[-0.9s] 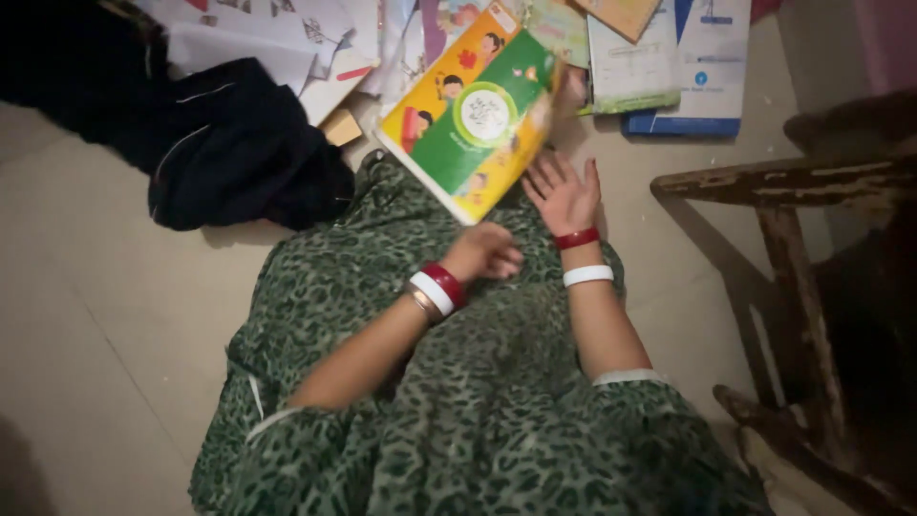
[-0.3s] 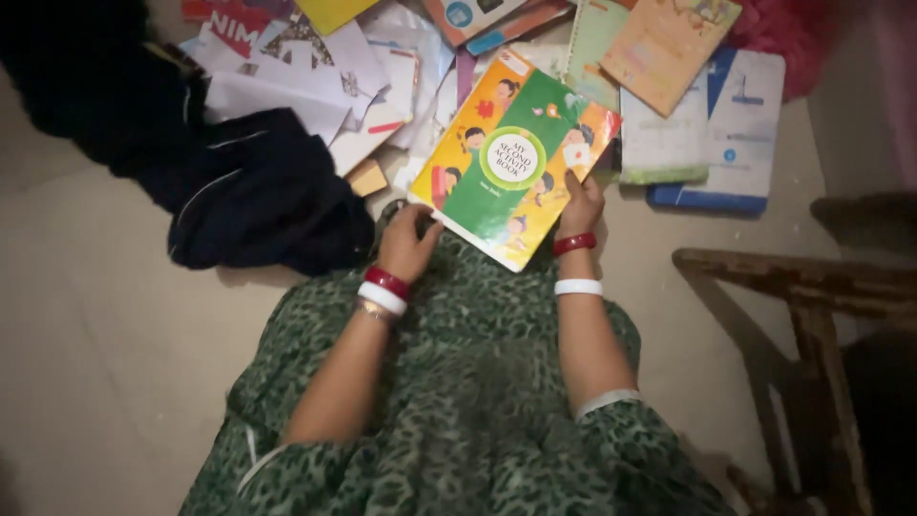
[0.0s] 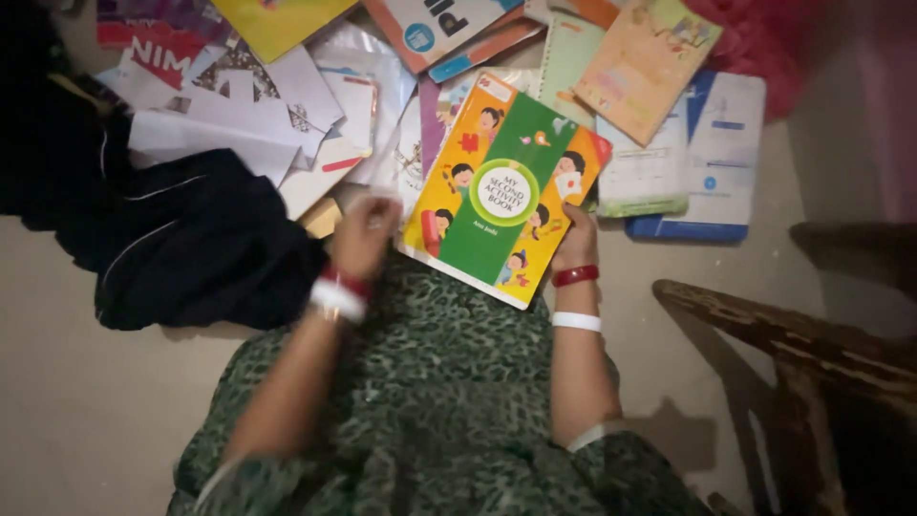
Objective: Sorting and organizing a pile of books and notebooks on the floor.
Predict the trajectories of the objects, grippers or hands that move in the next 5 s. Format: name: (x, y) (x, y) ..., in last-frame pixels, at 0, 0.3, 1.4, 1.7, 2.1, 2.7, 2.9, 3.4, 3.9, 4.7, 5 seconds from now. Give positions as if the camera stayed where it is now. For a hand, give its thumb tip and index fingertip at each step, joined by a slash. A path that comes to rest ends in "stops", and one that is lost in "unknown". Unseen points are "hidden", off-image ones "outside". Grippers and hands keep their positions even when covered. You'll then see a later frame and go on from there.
green and yellow activity book: (504, 191) (503, 188) (605, 170) (628, 149) (660, 125) (631, 231) (617, 265) stops
Pikaso book with colour wheel: (441, 20) (446, 17) (438, 201) (461, 144) stops
Pikaso book with name label and plant picture: hidden hidden outside outside outside (456, 212) (478, 274) (477, 241) (483, 227) (495, 230) (499, 229)
Pikaso book with cartoon child: hidden hidden hidden hidden hidden hidden (439, 195) (417, 177) stops
left hand: (396, 208)/(392, 205) (409, 48)/(393, 55) (399, 244)/(405, 243) outside outside (516, 315)/(515, 304) (507, 359)/(508, 347) (423, 244)/(396, 190) (427, 236)/(394, 186) (421, 232)/(399, 231) (418, 239)/(403, 228)
right hand: (565, 206)/(554, 190) (559, 216)/(561, 210) (632, 201)/(655, 197) (635, 203)/(658, 201) (628, 208)/(651, 204) (625, 224)/(643, 220) (614, 261)/(611, 247) (550, 255)/(549, 245) (532, 260)/(542, 232) (534, 252)/(545, 225) (520, 254)/(544, 234)

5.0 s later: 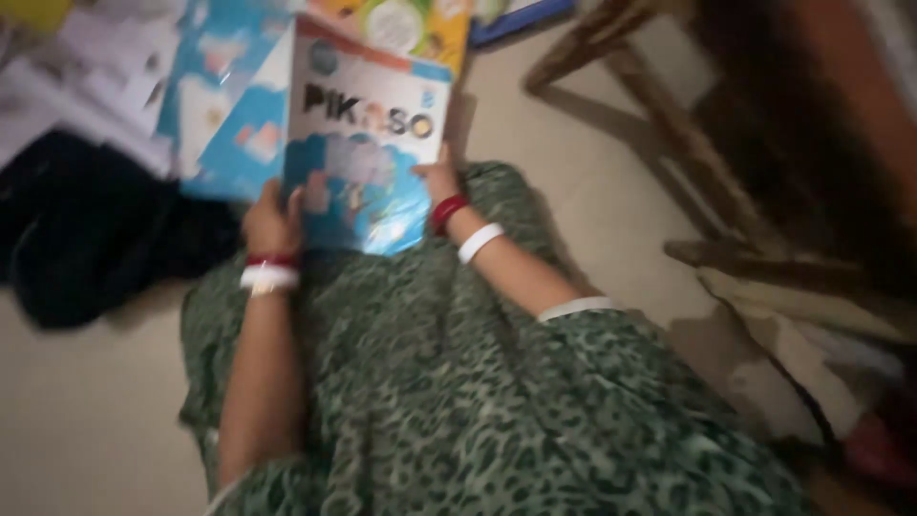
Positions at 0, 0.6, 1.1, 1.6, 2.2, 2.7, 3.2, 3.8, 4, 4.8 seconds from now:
Pikaso book with name label and plant picture: (365, 143) (376, 202) (405, 74) (425, 84) (470, 86) (482, 96) (454, 89) (454, 74) (437, 49) (381, 97)
Pikaso book with cartoon child: (261, 122) (261, 122) (261, 122) (261, 122) (323, 87) (343, 101) (326, 66) (360, 93) (364, 89) (376, 76)
left hand: (301, 192)/(283, 190) (294, 164)/(282, 154) (315, 110)/(292, 112) (316, 113)/(322, 128) (306, 99)/(285, 80) (291, 104)/(247, 70) (312, 108)/(292, 79) (354, 142)/(350, 104) (327, 125)/(329, 83) (307, 146)/(282, 120)
right hand: (416, 169)/(429, 140) (430, 142)/(420, 134) (471, 123)/(460, 106) (478, 134)/(469, 107) (528, 133)/(493, 120) (533, 142)/(502, 124) (512, 136)/(489, 105) (507, 106)/(517, 39) (493, 81)/outside (430, 112)/(431, 81)

